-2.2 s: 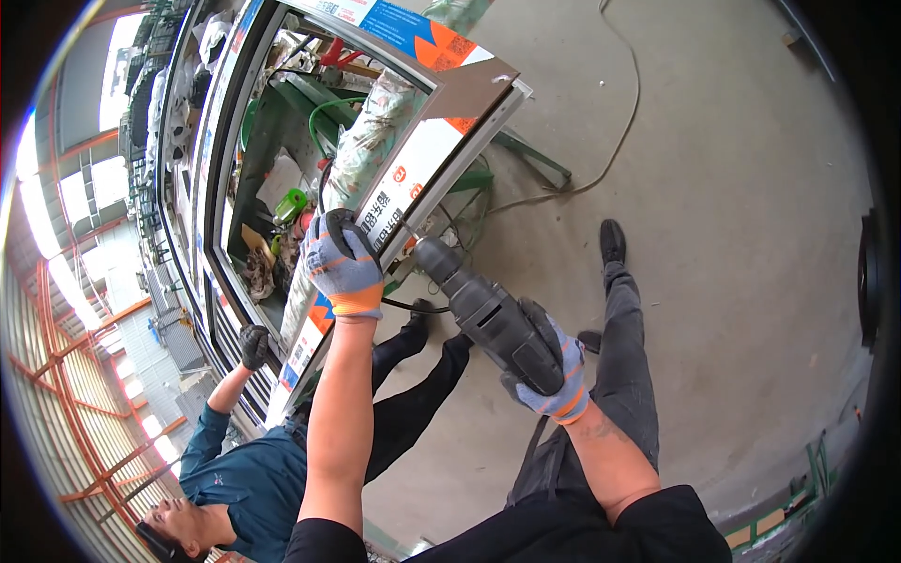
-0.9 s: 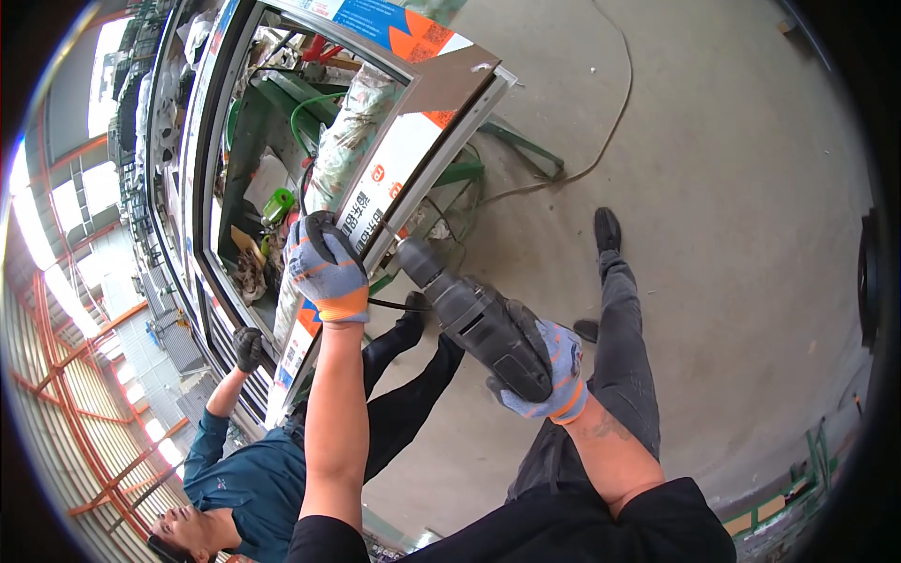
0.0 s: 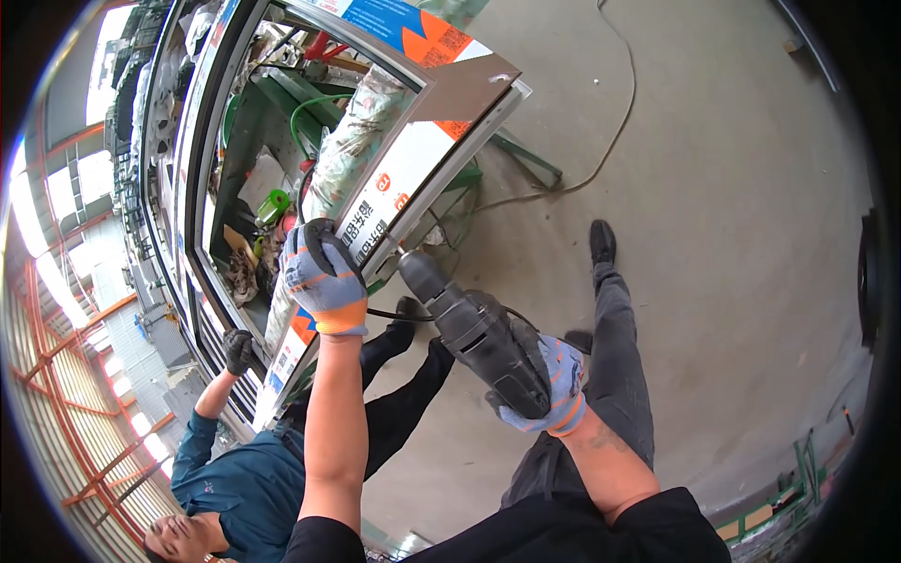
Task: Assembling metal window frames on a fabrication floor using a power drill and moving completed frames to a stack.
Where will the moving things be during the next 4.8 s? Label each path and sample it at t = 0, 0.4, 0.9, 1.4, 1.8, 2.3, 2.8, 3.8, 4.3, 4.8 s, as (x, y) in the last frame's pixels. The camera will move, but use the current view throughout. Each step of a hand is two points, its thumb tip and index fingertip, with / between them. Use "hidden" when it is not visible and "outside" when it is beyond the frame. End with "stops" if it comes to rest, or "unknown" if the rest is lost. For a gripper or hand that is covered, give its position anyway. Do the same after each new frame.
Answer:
black corded power drill: (477, 335) (480, 330) (496, 314) (497, 313) (514, 308) (503, 315) stops
left hand: (324, 242)/(326, 226) (322, 236)/(320, 223) (324, 237)/(321, 237) stops
right hand: (499, 394)/(503, 336) (498, 392)/(505, 326) (507, 380)/(529, 311) (514, 377)/(529, 317) (526, 367)/(540, 310) (512, 382)/(527, 318) (512, 386)/(528, 323) (522, 379)/(520, 329) (508, 386)/(512, 333) (512, 385)/(529, 323)

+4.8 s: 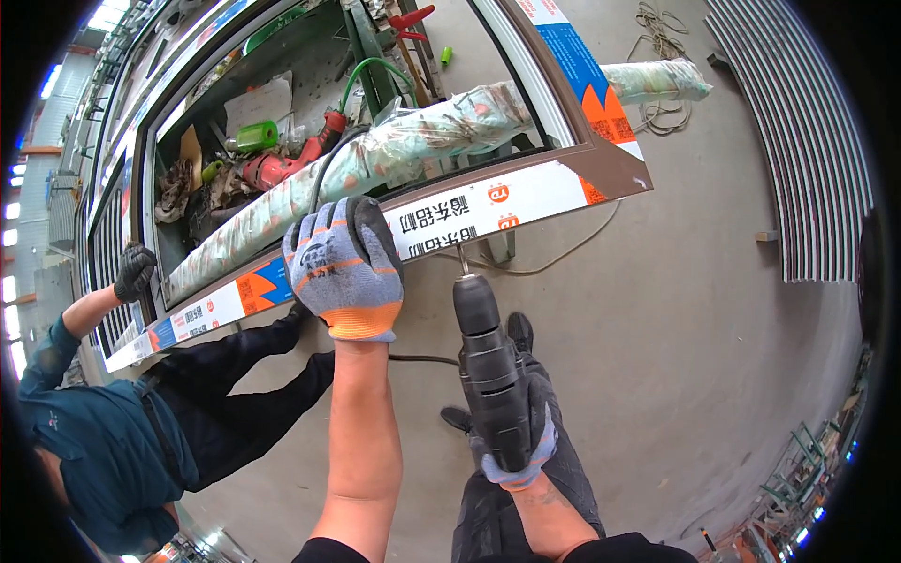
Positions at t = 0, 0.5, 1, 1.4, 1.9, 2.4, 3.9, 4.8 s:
black corded power drill: (491, 372) (490, 374) (486, 373) (488, 372) (486, 361) (486, 361) (465, 471) (284, 410)
left hand: (366, 216)/(352, 205) (367, 214)/(356, 204) (366, 211)/(357, 205) (366, 211)/(356, 203) (364, 218)/(358, 202) (366, 210)/(362, 203) (228, 333)/(211, 308) (166, 282)/(170, 276)
right hand: (477, 437)/(525, 384) (473, 437)/(506, 394) (472, 436)/(508, 386) (475, 433)/(510, 383) (473, 427)/(503, 375) (478, 428)/(500, 373) (432, 529)/(463, 472) (298, 455)/(290, 439)

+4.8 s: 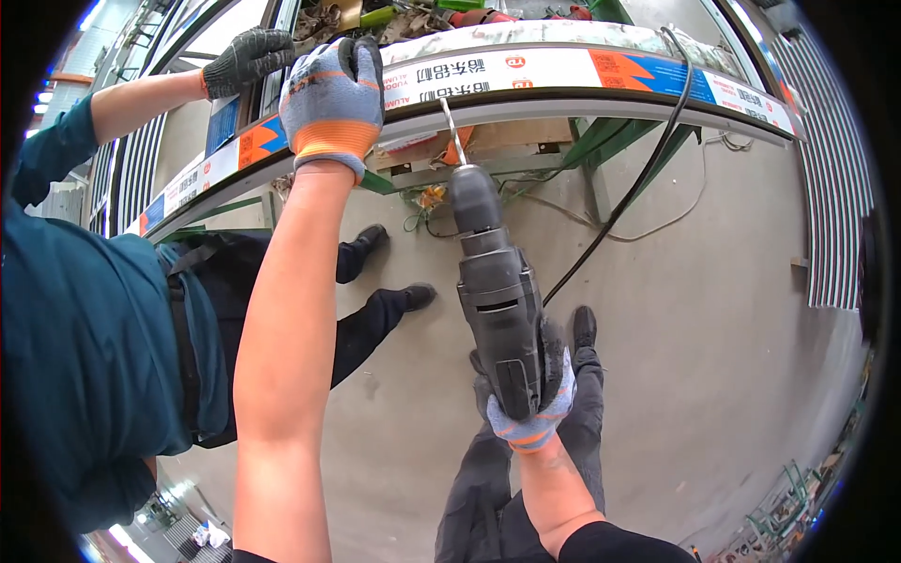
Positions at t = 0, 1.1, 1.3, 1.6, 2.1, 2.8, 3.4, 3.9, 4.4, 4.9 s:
black corded power drill: (497, 291) (487, 274) (483, 266) (482, 264) (481, 264) (470, 267) (465, 272) stops
left hand: (366, 44)/(355, 53) (368, 43)/(358, 57) (367, 44)/(356, 57) (367, 44)/(357, 57) (368, 43)/(358, 57) (362, 60)/(353, 59) (358, 72)/(349, 65) (353, 72)/(348, 72) stops
right hand: (487, 375)/(508, 336) (465, 361)/(520, 308) (459, 354)/(510, 303) (460, 352)/(513, 294) (457, 351)/(502, 299) (445, 345)/(481, 308) (446, 344)/(501, 301) (447, 342)/(493, 301) (449, 343)/(493, 301) (447, 349)/(500, 298)

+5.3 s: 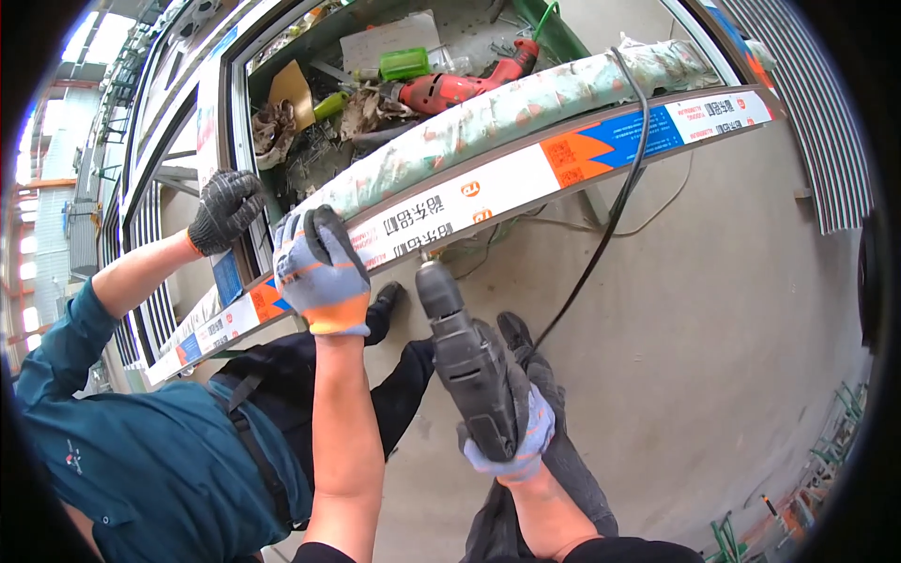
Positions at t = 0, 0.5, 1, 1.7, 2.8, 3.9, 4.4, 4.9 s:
black corded power drill: (467, 360) (464, 347) (463, 348) (485, 378) hidden hidden hidden hidden
left hand: (318, 217)/(321, 218) (315, 212)/(321, 215) (316, 217)/(324, 225) (321, 207)/(309, 202) (524, 189)/(517, 170) unknown
right hand: (471, 422)/(501, 373) (472, 411)/(507, 363) (474, 406)/(507, 367) (482, 393)/(512, 366) (836, 397)/(854, 331) unknown

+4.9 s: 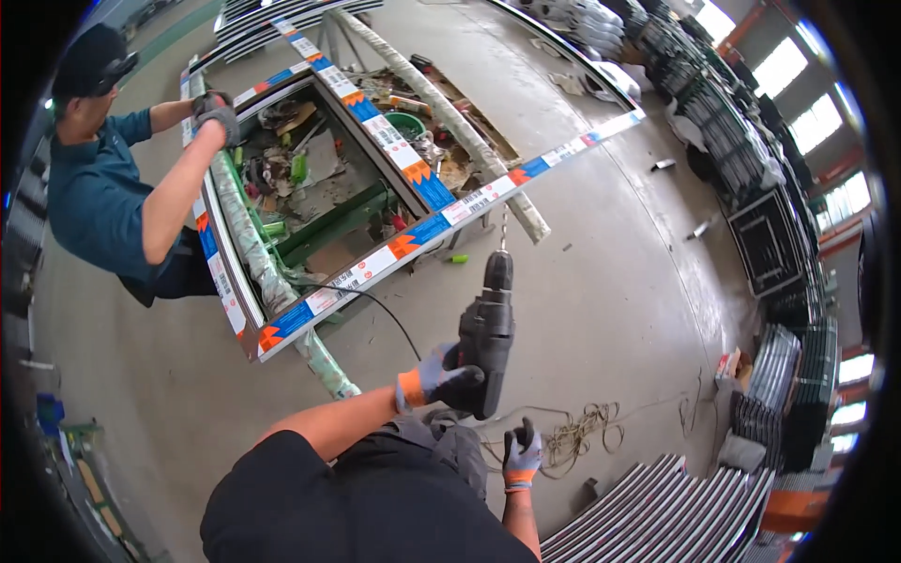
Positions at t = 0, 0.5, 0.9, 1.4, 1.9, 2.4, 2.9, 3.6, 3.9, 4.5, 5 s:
black corded power drill: (487, 335) (456, 252) (414, 209) (348, 196) (348, 177) (354, 168) stops
left hand: (480, 377)/(488, 355) (454, 296)/(445, 271) (413, 236)/(410, 233) (360, 204)/(360, 215) (360, 178)/(345, 199) (363, 185)/(343, 188) (368, 258)/(351, 258) (376, 257)/(365, 256) (374, 257)/(363, 255) (366, 256)/(353, 254) (365, 255)/(352, 254)
right hand: (511, 438)/(525, 425) (590, 375)/(587, 378) (567, 229)/(567, 225) (504, 184)/(509, 174) (506, 185)/(508, 178) (498, 186)/(502, 181) (511, 163)/(516, 164) stops

